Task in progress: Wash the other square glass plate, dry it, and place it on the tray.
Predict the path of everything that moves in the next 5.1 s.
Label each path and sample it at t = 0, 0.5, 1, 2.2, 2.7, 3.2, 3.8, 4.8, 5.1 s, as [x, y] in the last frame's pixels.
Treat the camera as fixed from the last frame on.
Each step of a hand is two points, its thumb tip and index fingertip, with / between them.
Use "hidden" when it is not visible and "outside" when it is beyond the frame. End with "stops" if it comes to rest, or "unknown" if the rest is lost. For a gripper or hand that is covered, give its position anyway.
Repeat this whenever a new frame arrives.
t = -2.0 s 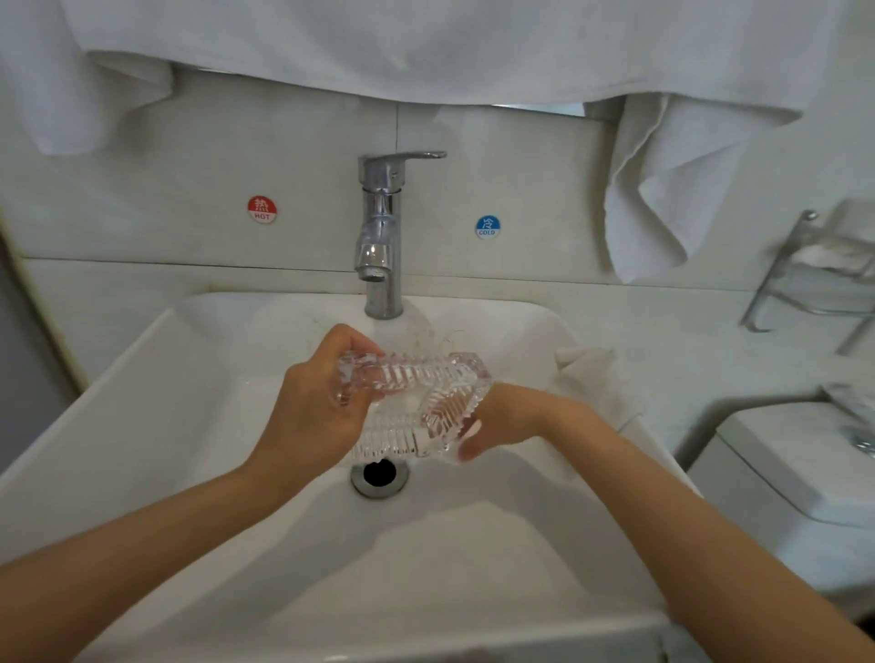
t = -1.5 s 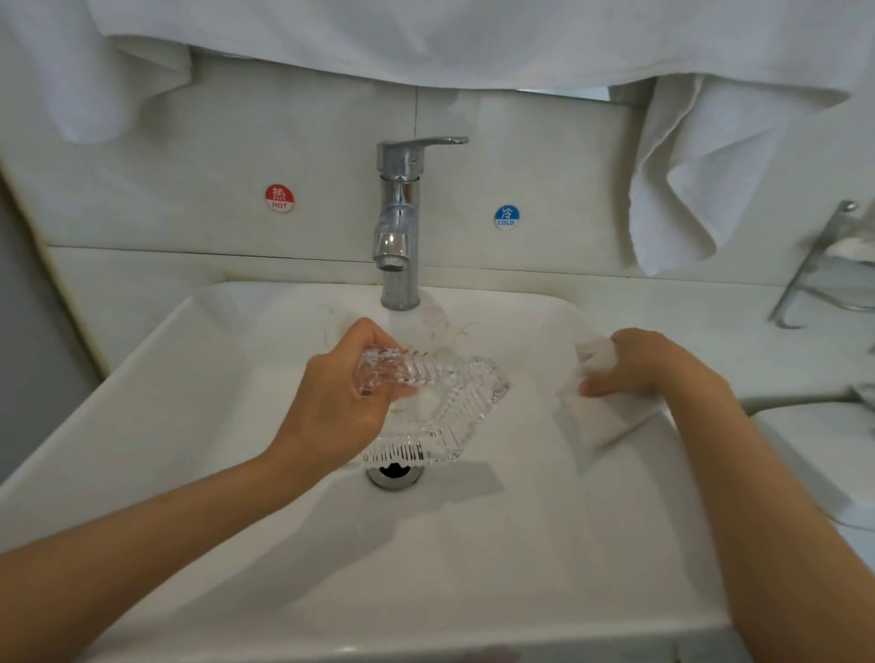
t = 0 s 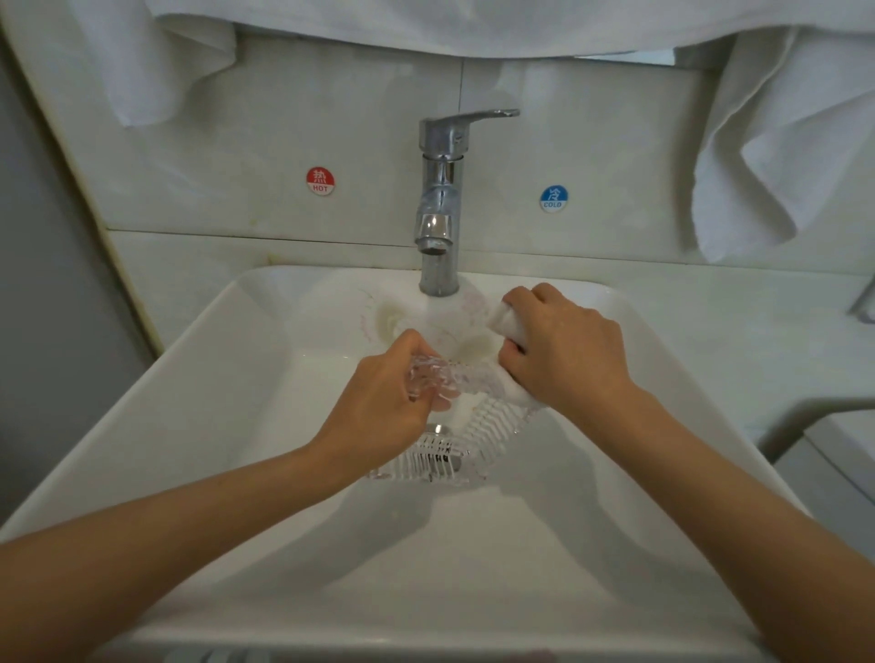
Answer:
square ribbed clear glass plate: [451, 417] [444, 420] [446, 418] [469, 396] [444, 402] [458, 412] [460, 409] [455, 389] [455, 373]
small white drying cloth: [503, 353] [527, 361] [482, 362] [556, 436] [549, 343] [486, 337] [491, 333] [557, 383] [535, 455]
left hand: [438, 383]/[443, 375] [423, 381]/[427, 373] [430, 384]/[435, 373] [464, 364]/[460, 341] [419, 362]/[433, 352] [431, 379]/[449, 360] [436, 378]/[450, 366] [429, 347]/[440, 343] [430, 320]/[429, 318]
right hand: [507, 321]/[509, 291] [512, 334]/[511, 297] [483, 317]/[477, 276] [490, 352]/[503, 336] [535, 262]/[535, 272] [451, 320]/[491, 277] [484, 312]/[498, 265] [542, 410]/[537, 371] [451, 412]/[469, 390]

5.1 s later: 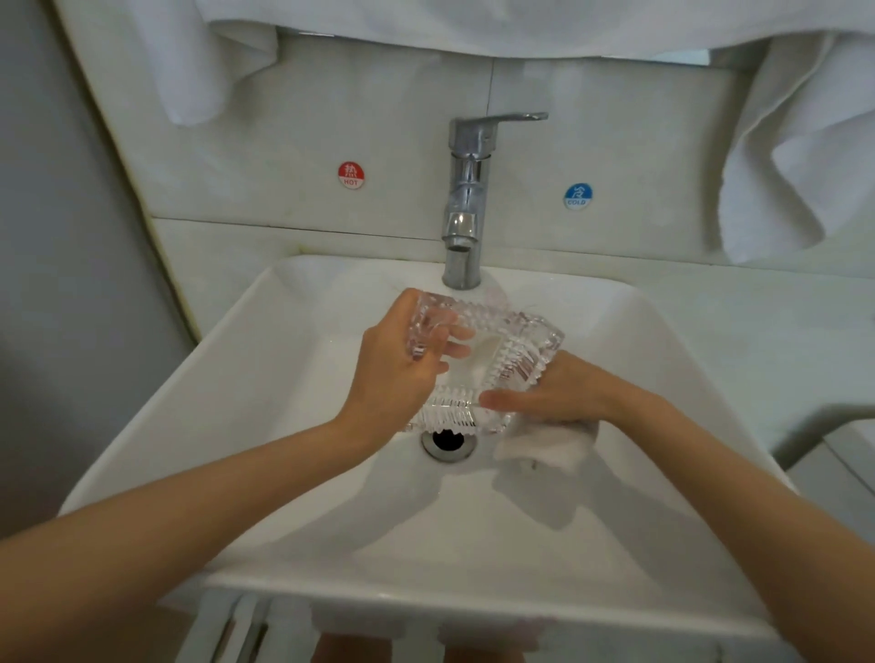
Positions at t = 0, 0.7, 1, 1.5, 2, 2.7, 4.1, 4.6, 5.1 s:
square ribbed clear glass plate: [476, 364] [457, 387] [464, 374] [461, 379] [464, 385] [448, 357] [475, 372] [463, 369] [456, 385]
small white drying cloth: [550, 443] [559, 436] [577, 340] [501, 290] [484, 277] [533, 426] [505, 274] [537, 299] [538, 311]
left hand: [455, 313]/[454, 312] [455, 347]/[447, 350] [435, 349]/[440, 343] [439, 350]/[448, 340] [445, 354]/[452, 346] [420, 302]/[425, 317] [450, 347]/[459, 331] [441, 327]/[440, 336] [431, 325]/[435, 336]
right hand: [471, 401]/[487, 381] [483, 365]/[502, 347] [535, 275]/[559, 291] [464, 293]/[503, 242] [458, 284]/[482, 233] [476, 398]/[482, 378] [469, 286]/[505, 237] [509, 300]/[523, 265] [516, 314]/[529, 284]

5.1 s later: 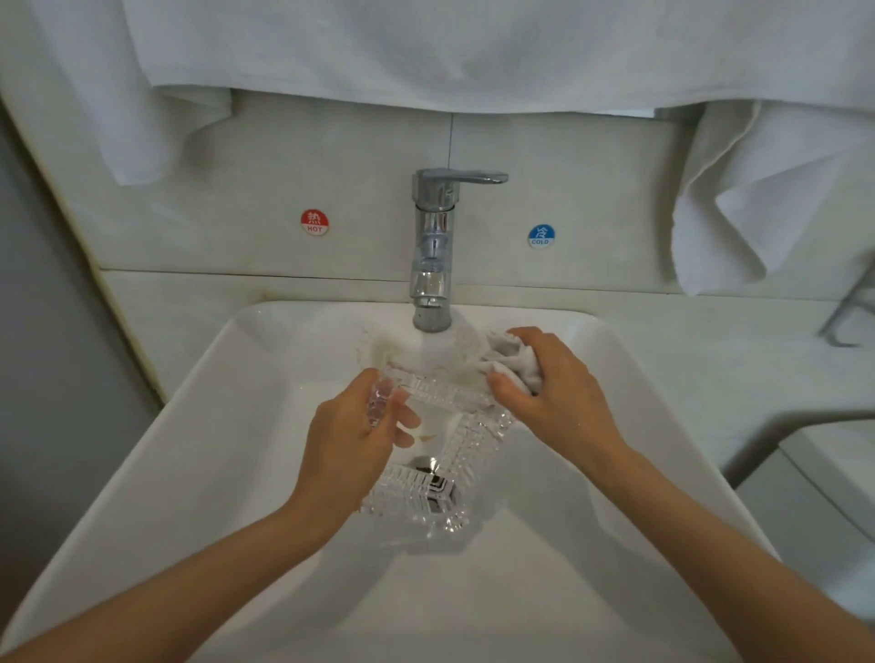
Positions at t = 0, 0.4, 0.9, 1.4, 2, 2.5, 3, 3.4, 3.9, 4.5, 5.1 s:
square ribbed clear glass plate: [432, 444] [415, 419] [435, 437] [411, 443] [444, 431] [424, 443] [434, 437] [436, 420] [438, 415] [437, 420] [443, 447]
small white drying cloth: [509, 361] [517, 384] [542, 350] [448, 407] [474, 395] [448, 414] [456, 402] [462, 470] [448, 447] [456, 479] [469, 452]
left hand: [403, 384]/[408, 394] [390, 406]/[397, 405] [400, 449]/[425, 403] [411, 438]/[424, 389] [466, 482]/[452, 397] [458, 473]/[452, 389] [456, 474]/[455, 389] [442, 480]/[451, 397] [453, 472]/[446, 394] [434, 471]/[446, 400] [447, 465]/[446, 417]
right hand: [487, 366]/[498, 333] [513, 343]/[490, 352] [524, 355]/[540, 319] [436, 437]/[438, 374] [458, 416]/[469, 368] [415, 442]/[427, 390] [431, 422]/[451, 370] [449, 485]/[419, 459] [422, 470]/[415, 421] [451, 485]/[415, 458] [505, 454]/[459, 435]

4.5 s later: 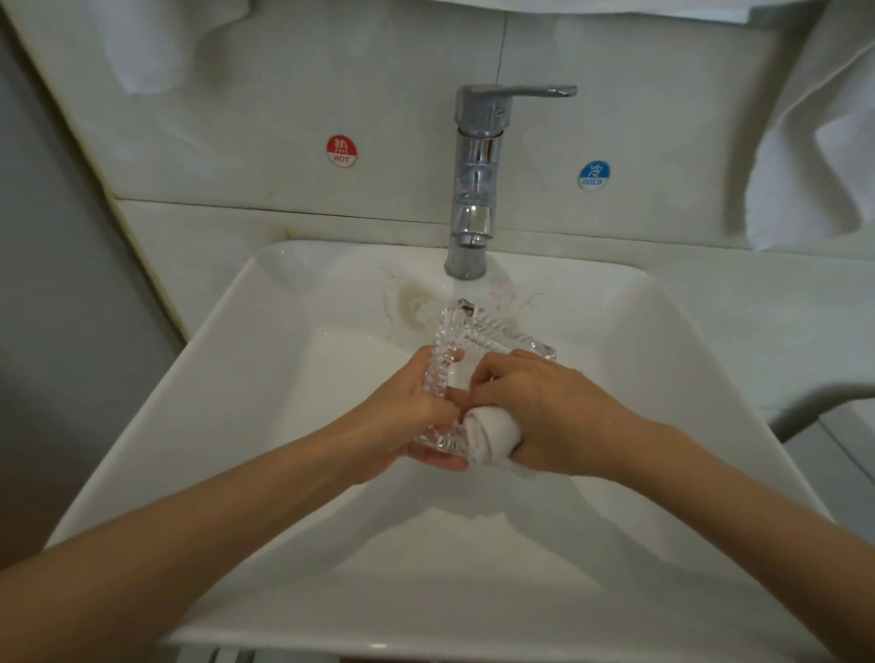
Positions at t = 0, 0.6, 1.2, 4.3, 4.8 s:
square ribbed clear glass plate: [472, 372] [478, 400] [477, 399] [484, 364] [482, 387]
small white drying cloth: [489, 433] [502, 406] [514, 425] [581, 446] [597, 462]
left hand: [467, 423]/[482, 351] [481, 418]/[481, 369] [463, 422]/[480, 380] [451, 368]/[411, 288] [467, 347]/[487, 351]
right hand: [484, 439]/[447, 409] [540, 410]/[492, 388] [485, 433]/[516, 418] [544, 329]/[507, 349] [529, 341]/[512, 337]

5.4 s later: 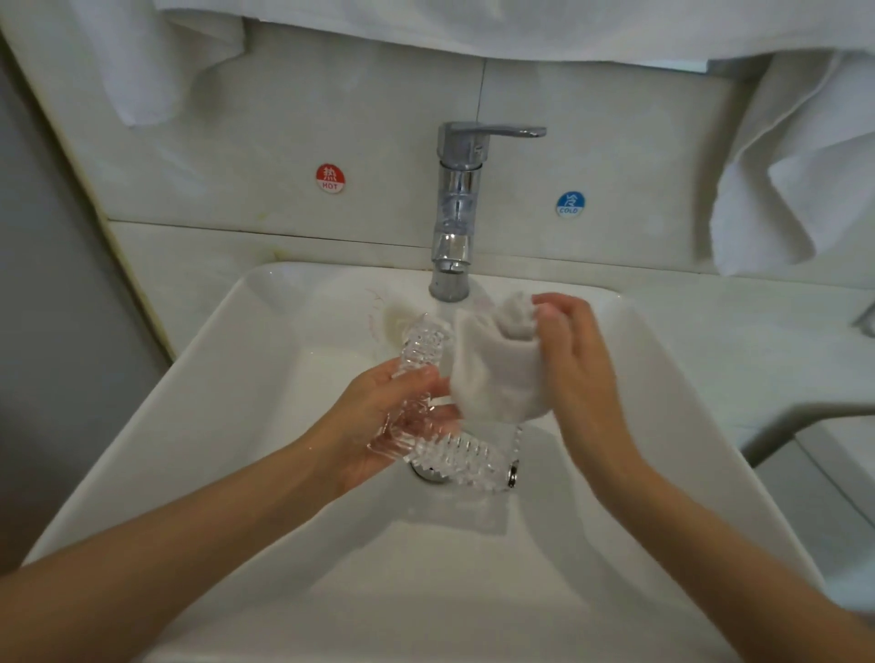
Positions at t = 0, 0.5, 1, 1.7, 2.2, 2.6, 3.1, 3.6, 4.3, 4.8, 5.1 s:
square ribbed clear glass plate: [448, 413] [458, 407] [432, 384] [464, 412] [452, 401] [440, 380] [429, 388] [421, 373] [418, 356] [417, 352] [428, 390]
small white drying cloth: [500, 362] [512, 361] [466, 422] [520, 334] [527, 347] [549, 345] [505, 386] [498, 398] [450, 423] [449, 415] [546, 359]
left hand: [444, 373]/[458, 368] [446, 372]/[464, 368] [442, 361]/[450, 372] [464, 388]/[473, 369] [451, 380]/[459, 365] [425, 351]/[428, 352] [414, 353]/[432, 364] [398, 341]/[426, 352] [392, 335]/[427, 342] [417, 339]/[430, 359] [417, 353]/[425, 363]
right hand: [536, 302]/[525, 300] [476, 390]/[490, 323] [444, 452]/[435, 386] [488, 346]/[508, 303] [494, 362]/[515, 315] [518, 352]/[543, 307] [471, 408]/[482, 351] [477, 429]/[477, 366] [425, 461]/[421, 389] [429, 454]/[422, 377] [531, 343]/[506, 324]

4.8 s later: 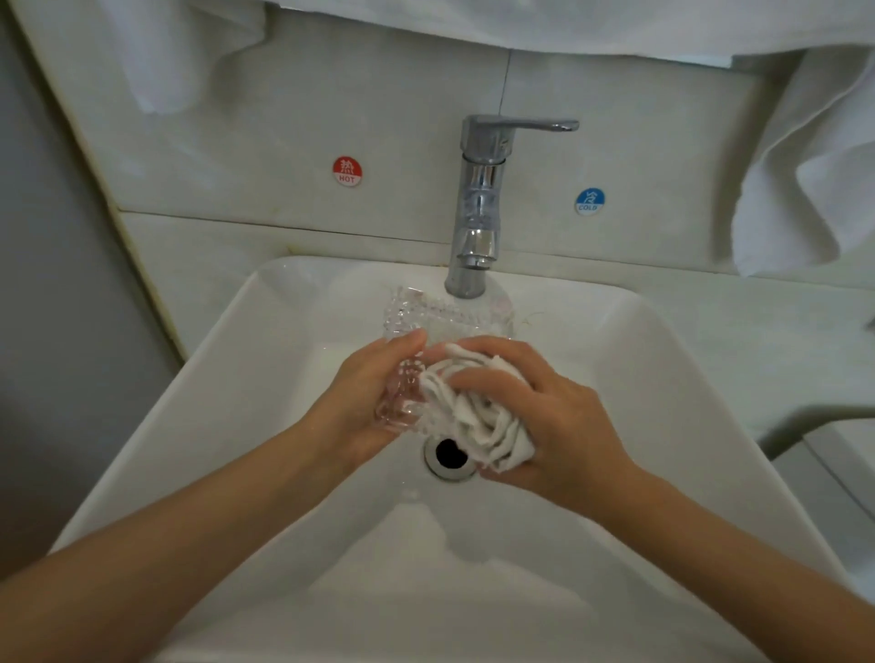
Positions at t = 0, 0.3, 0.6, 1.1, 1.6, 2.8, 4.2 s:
square ribbed clear glass plate: [437, 349] [451, 387] [459, 442] [460, 379] [473, 403] [478, 412] [502, 403]
small white drying cloth: [476, 413] [571, 357] [577, 424] [556, 406] [574, 334] [598, 353] [676, 395]
left hand: [441, 335]/[449, 356] [441, 350]/[449, 360] [469, 390]/[470, 400] [471, 368]/[467, 348] [492, 407]/[475, 373] [487, 411]/[481, 375] [513, 408]/[507, 367]
right hand: [454, 453]/[448, 374] [558, 341]/[529, 321] [576, 389]/[536, 408] [526, 368]/[531, 375] [567, 293]/[568, 300] [582, 325]/[603, 339] [734, 344]/[714, 337]

